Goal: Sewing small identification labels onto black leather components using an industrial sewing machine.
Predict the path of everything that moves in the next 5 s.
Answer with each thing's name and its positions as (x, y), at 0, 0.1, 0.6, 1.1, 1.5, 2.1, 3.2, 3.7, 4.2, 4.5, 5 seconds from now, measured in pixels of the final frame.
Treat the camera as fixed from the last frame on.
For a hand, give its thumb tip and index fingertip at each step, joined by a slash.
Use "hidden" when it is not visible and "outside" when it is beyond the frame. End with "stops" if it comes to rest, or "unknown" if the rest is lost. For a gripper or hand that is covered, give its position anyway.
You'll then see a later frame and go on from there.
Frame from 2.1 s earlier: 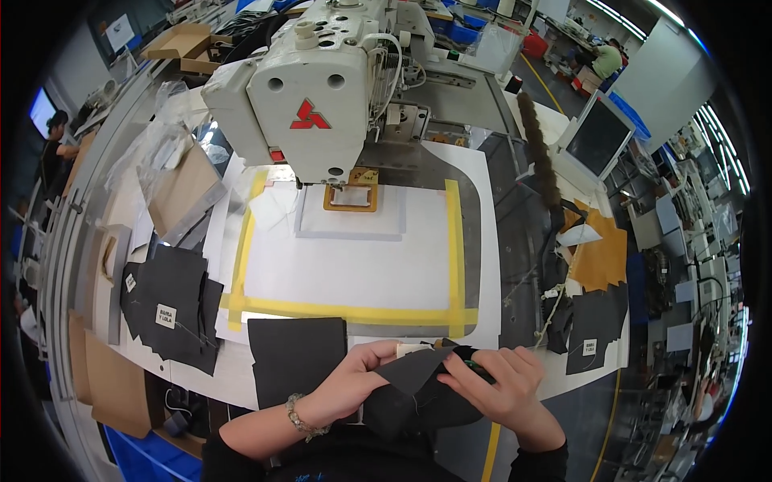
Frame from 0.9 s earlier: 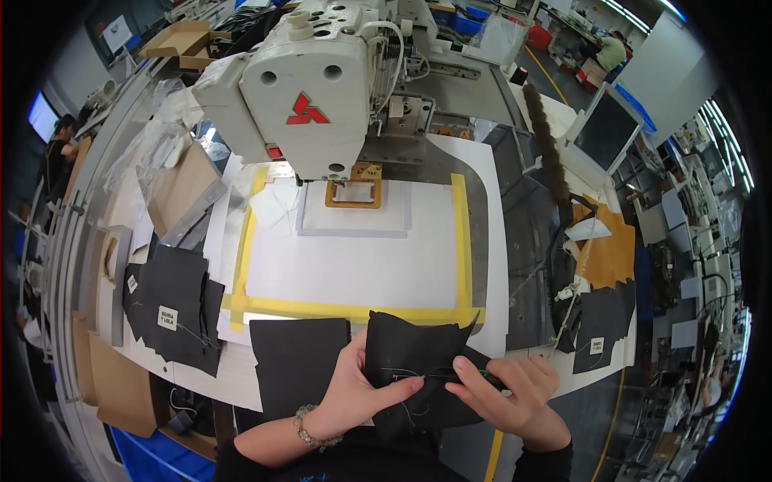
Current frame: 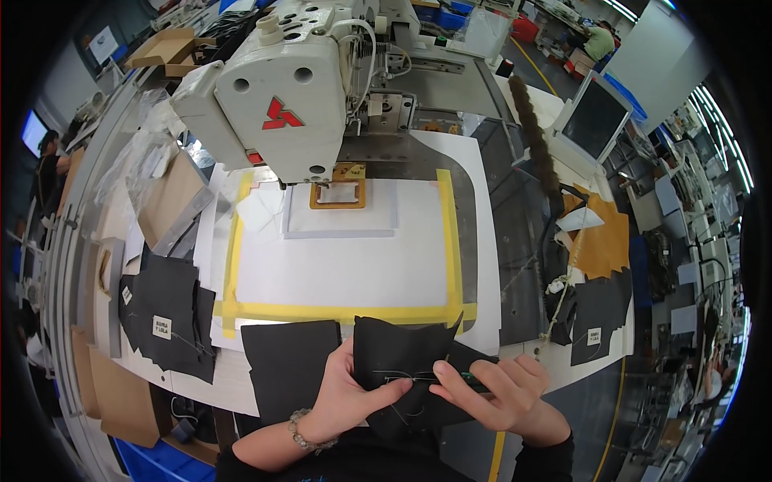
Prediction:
black leather panel: (402, 371) (402, 371) (397, 352) (398, 345) (400, 347) (404, 356) (407, 358) (378, 255) (386, 285) (388, 288) (386, 274)
green-handled thread snips: (451, 377) (450, 378) (455, 368) (461, 362) (461, 366) (464, 371) (461, 365) (541, 288) (540, 261) (545, 270) (545, 270)
left hand: (410, 380)/(400, 342) (409, 380)/(399, 343) (401, 363)/(399, 343) (403, 365)/(397, 339) (404, 367)/(395, 335) (407, 366)/(399, 340) (411, 364)/(408, 345) (387, 291)/(422, 255) (387, 313)/(401, 267) (388, 302)/(395, 282) (378, 356)/(389, 348)
right hand: (437, 386)/(440, 366) (437, 386)/(438, 367) (441, 377)/(449, 356) (441, 369)/(453, 349) (438, 366)/(450, 348) (459, 362)/(438, 358) (440, 360)/(448, 354) (525, 288)/(546, 272) (531, 267)/(535, 249) (420, 307)/(406, 288) (413, 291)/(406, 266)

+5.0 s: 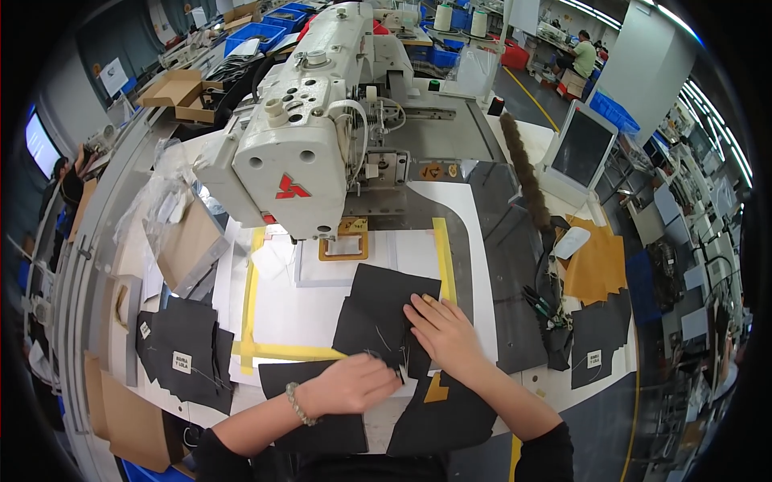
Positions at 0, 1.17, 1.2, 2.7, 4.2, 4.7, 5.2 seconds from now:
black leather pieces with tan patch: (444, 415) (444, 415) (444, 415) (476, 398) (470, 356) stops
left hand: (383, 390)/(393, 383) (392, 376)/(386, 371) (390, 389)/(384, 383) (469, 355)/(468, 345) (361, 358)/(368, 343) (345, 348)/(355, 335) (352, 351)/(358, 338)
right hand: (415, 330)/(407, 308) (418, 330)/(411, 307) (418, 331)/(411, 307) (549, 270)/(542, 255) (392, 345)/(390, 326) (399, 327)/(397, 322) (428, 456)/(426, 435)

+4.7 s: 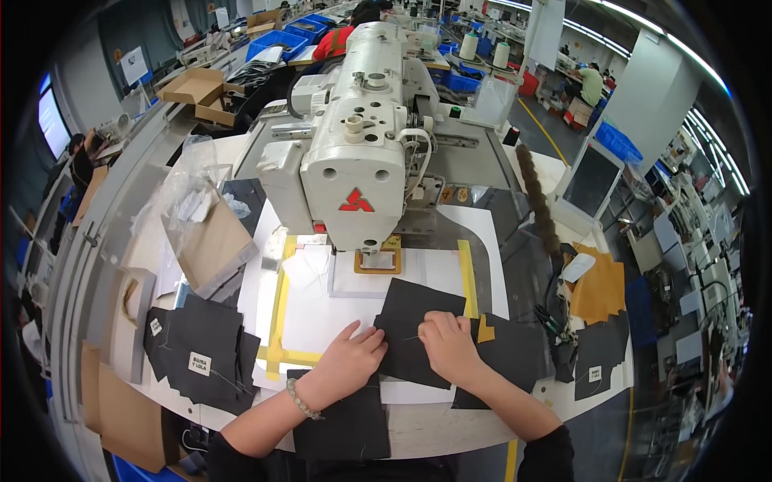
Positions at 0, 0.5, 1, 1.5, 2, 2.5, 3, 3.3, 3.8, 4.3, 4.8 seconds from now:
black leather panel: (419, 330) (419, 330) (419, 330) (415, 327) (420, 324) (439, 315) (446, 313) (462, 290) (453, 294) (432, 291) (407, 269)
left hand: (372, 357)/(380, 345) (378, 360)/(384, 348) (399, 385)/(407, 370) (402, 376)/(415, 361) (396, 348)/(402, 337) (421, 344)/(410, 297) (404, 306)/(396, 262) (426, 323)/(430, 288) (404, 322)/(411, 312) (376, 311)/(388, 300) (363, 303)/(375, 292)
right hand: (423, 338)/(423, 334) (449, 460)/(445, 440) (433, 395)/(435, 373) (446, 376)/(446, 370) (470, 343)/(453, 334) (457, 343)/(455, 311) (472, 335)/(472, 287) (476, 310)/(484, 274) (468, 322)/(481, 280) (445, 320)/(471, 279) (437, 280)/(438, 257)

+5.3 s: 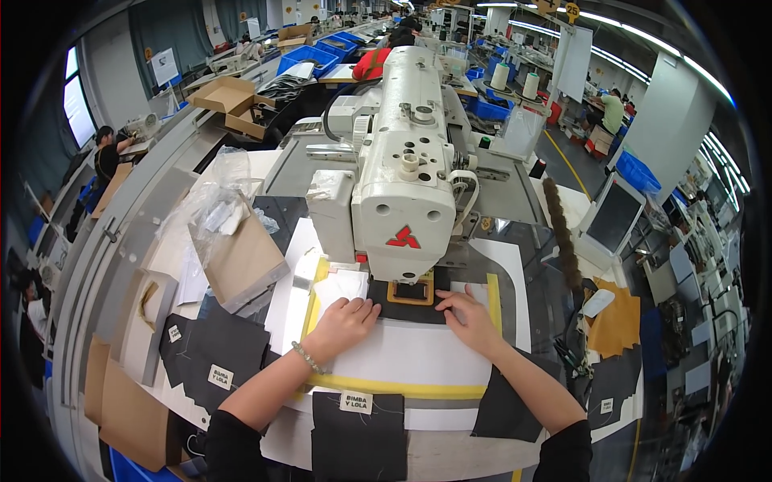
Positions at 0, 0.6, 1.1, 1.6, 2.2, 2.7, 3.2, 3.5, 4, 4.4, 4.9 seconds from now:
small cream brand label: (356, 402) (356, 402) (356, 402) (356, 402) (356, 402) (356, 402) (356, 402) (356, 402) (356, 402) (358, 401) (403, 411)
left hand: (364, 321)/(374, 304) (361, 330)/(366, 316) (364, 333)/(367, 318) (362, 333)/(363, 320) (363, 332)/(365, 322) (364, 332)/(367, 318) (364, 332)/(365, 321) (363, 331)/(365, 322) (357, 344)/(363, 334) (355, 410)/(354, 391) (383, 415)/(379, 408)
right hand: (449, 314)/(442, 309) (462, 318)/(449, 308) (456, 336)/(444, 325) (449, 340)/(443, 324) (449, 340)/(446, 325) (447, 338)/(446, 318) (447, 338)/(447, 323) (445, 339)/(448, 324) (448, 340)/(449, 327) (452, 337)/(448, 327) (397, 426)/(398, 401)

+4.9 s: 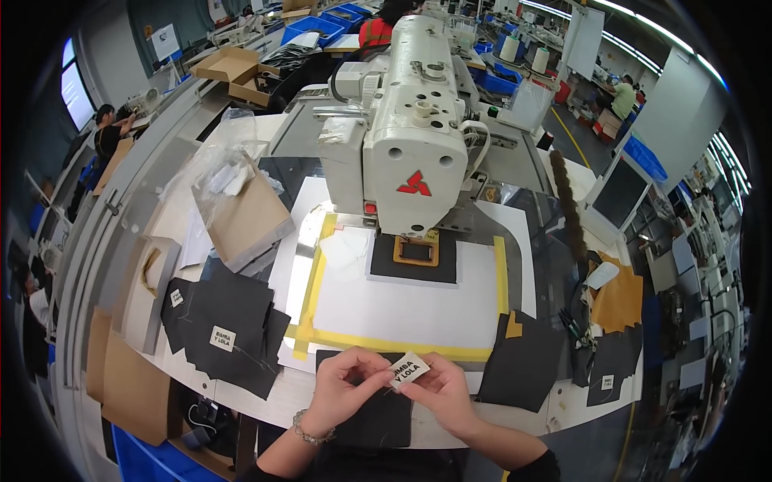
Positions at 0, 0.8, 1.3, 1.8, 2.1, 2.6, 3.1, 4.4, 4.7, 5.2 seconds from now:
small cream brand label: (408, 370) (436, 380) (446, 384) (481, 380) (476, 391) (469, 384) (447, 395) (447, 407) (486, 370) (456, 388)
left hand: (386, 374)/(382, 366) (409, 390)/(407, 382) (421, 408)/(415, 406) (441, 466)/(424, 444) (458, 403)/(444, 391) (441, 421)/(443, 419) (437, 458)/(428, 433) (431, 417)/(429, 421) (424, 434)/(422, 438) (441, 404)/(427, 390)
right hand: (400, 387)/(402, 361) (422, 383)/(425, 375) (432, 385)/(436, 381) (468, 383)/(472, 382) (462, 393)/(465, 388) (457, 390)/(460, 387) (436, 403)/(441, 398) (459, 400)/(454, 393) (485, 374)/(477, 361) (461, 390)/(462, 366)

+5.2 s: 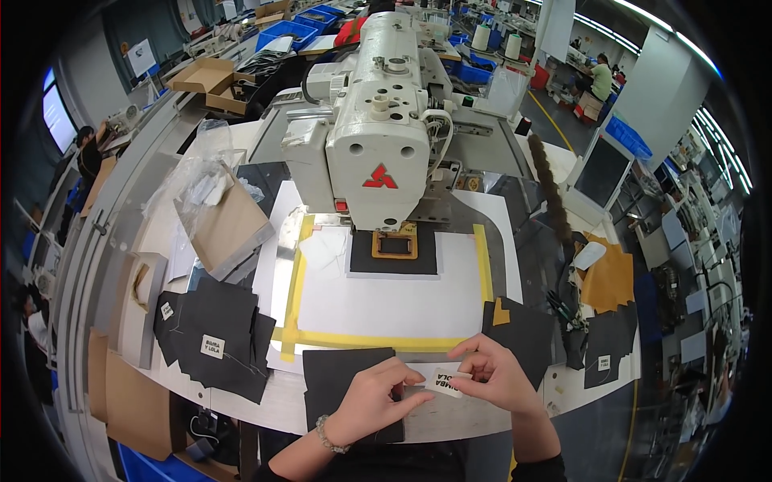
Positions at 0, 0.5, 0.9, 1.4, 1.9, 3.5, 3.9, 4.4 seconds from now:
small cream brand label: (446, 381) (451, 386) (456, 389) (445, 399) (453, 390) (452, 376) (449, 373) (440, 387)
left hand: (432, 398)/(417, 385) (401, 367)/(396, 368) (420, 431)/(404, 416) (427, 390)/(425, 387) (428, 404)/(413, 391) (403, 363)/(389, 349) (427, 381)/(422, 373) (407, 360)/(403, 361)
right hand: (451, 383)/(450, 358) (455, 390)/(455, 367) (461, 393)/(463, 368) (451, 404)/(449, 381) (455, 394)/(454, 375) (436, 381)/(449, 390) (437, 379)/(447, 388) (426, 393)/(433, 396)

